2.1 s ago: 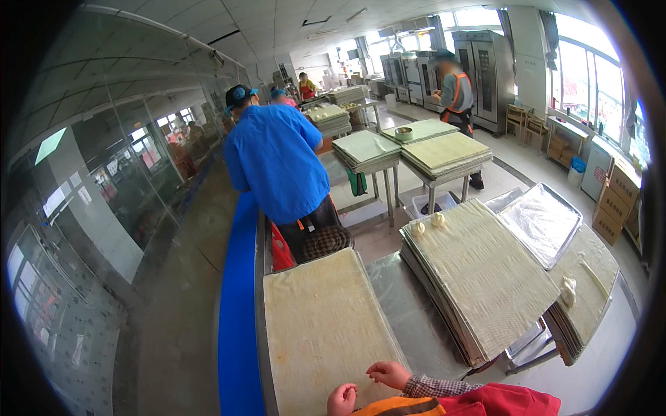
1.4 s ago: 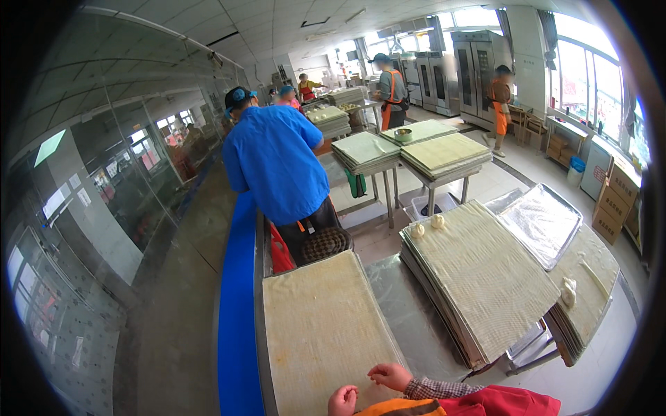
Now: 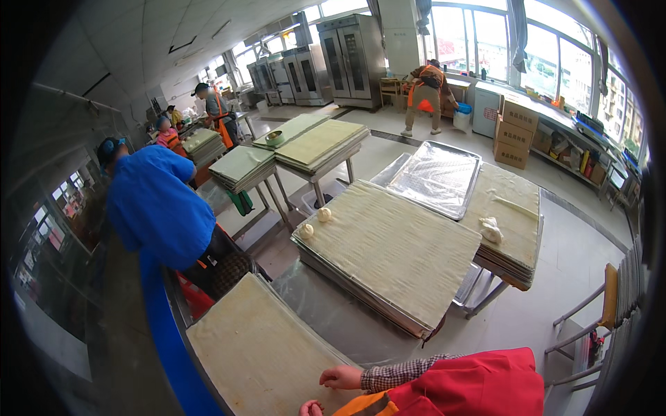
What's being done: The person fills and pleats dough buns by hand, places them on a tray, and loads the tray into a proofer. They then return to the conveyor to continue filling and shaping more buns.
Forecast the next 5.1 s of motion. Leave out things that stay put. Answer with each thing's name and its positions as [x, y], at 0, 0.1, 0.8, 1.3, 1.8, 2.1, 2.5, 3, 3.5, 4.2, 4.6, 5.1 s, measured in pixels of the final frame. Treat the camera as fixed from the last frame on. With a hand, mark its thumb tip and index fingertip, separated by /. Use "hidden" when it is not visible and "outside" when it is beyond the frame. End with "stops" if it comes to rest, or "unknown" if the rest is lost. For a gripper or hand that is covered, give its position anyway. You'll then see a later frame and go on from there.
left hand: [315, 406]/[315, 403] [315, 406]/[315, 403] [317, 405]/[315, 402] [321, 405]/[320, 401] [320, 404]/[320, 401] [308, 408]/[307, 405] [293, 415]/[292, 413] outside outside outside outside outside/[293, 414]
right hand: [326, 385]/[322, 384] [326, 384]/[322, 383] [327, 384]/[323, 382] [329, 384]/[324, 382] [332, 378]/[328, 379] [322, 376]/[321, 378] [312, 372]/[316, 374] [307, 379]/[300, 369] [307, 383]/[298, 373] [308, 382]/[299, 371] [337, 380]/[331, 365] [339, 381]/[330, 368]

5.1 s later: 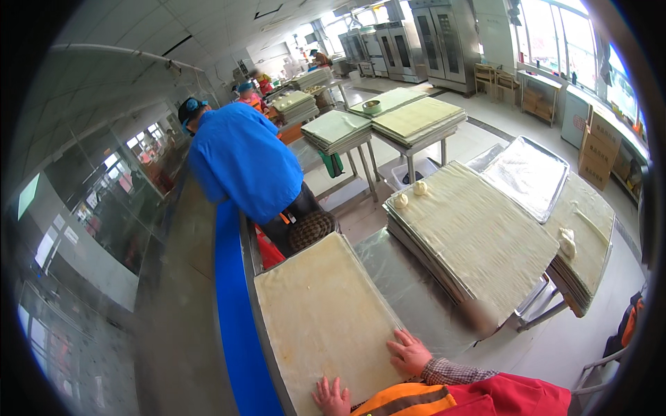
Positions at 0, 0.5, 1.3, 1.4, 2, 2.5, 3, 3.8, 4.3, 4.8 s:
right hand: [394, 358]/[390, 343] [395, 356]/[392, 340] [394, 361]/[383, 347] [396, 360]/[384, 347] [399, 357]/[389, 345] [396, 359]/[385, 346] [394, 359]/[383, 347] [397, 359]/[386, 347] [402, 357]/[392, 346] [407, 355]/[396, 342]

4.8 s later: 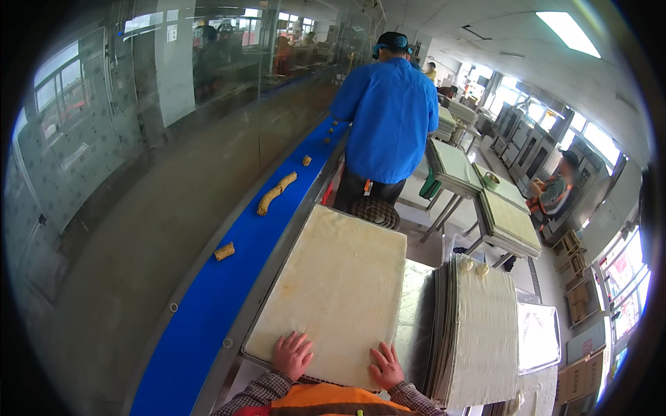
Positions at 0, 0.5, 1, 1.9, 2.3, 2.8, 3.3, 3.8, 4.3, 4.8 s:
left hand: [311, 356]/[310, 345] [297, 345]/[296, 329] [296, 341]/[295, 327] [305, 339]/[302, 327] [307, 343]/[304, 329] [310, 347]/[307, 331] stops
right hand: [371, 369]/[373, 352] [373, 348]/[383, 335] [372, 346]/[382, 333] [383, 344]/[392, 330] stops

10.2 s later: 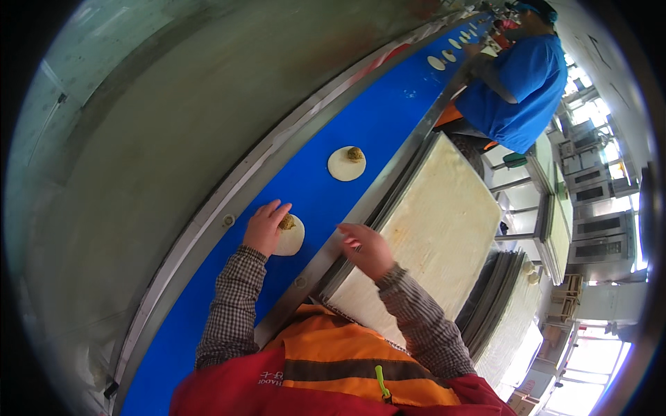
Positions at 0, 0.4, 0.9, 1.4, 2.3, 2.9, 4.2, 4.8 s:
round dough wrapper with filling: [289, 236] [289, 236] [289, 236] [190, 359] [231, 315] [374, 287] stops
round dough wrapper with filling: [347, 163] [347, 163] [347, 163] [230, 305] [261, 271] [426, 231] stops
round dough wrapper with filling: [436, 63] [436, 63] [436, 63] [436, 63] [436, 63] [436, 63] [246, 302] [403, 245]
round dough wrapper with filling: [448, 55] [448, 55] [448, 55] [448, 55] [448, 55] [448, 55] [427, 170] [447, 184]
lump of brown filling: [286, 222] [259, 266] [227, 308] [194, 361] [231, 320] [376, 291] stops
left hand: [275, 226]/[284, 205] [264, 275]/[254, 257] [235, 315]/[224, 304] [192, 360]/[173, 352] [231, 328]/[227, 307] [328, 238]/[321, 216] [235, 307]/[227, 288] [362, 248]/[362, 233]
right hand: [346, 246]/[343, 228] [262, 274]/[258, 255] [266, 268]/[262, 257] [235, 301]/[232, 285] [283, 289]/[273, 267] [417, 201]/[416, 181] [421, 176]/[422, 160] [466, 208]/[470, 202]

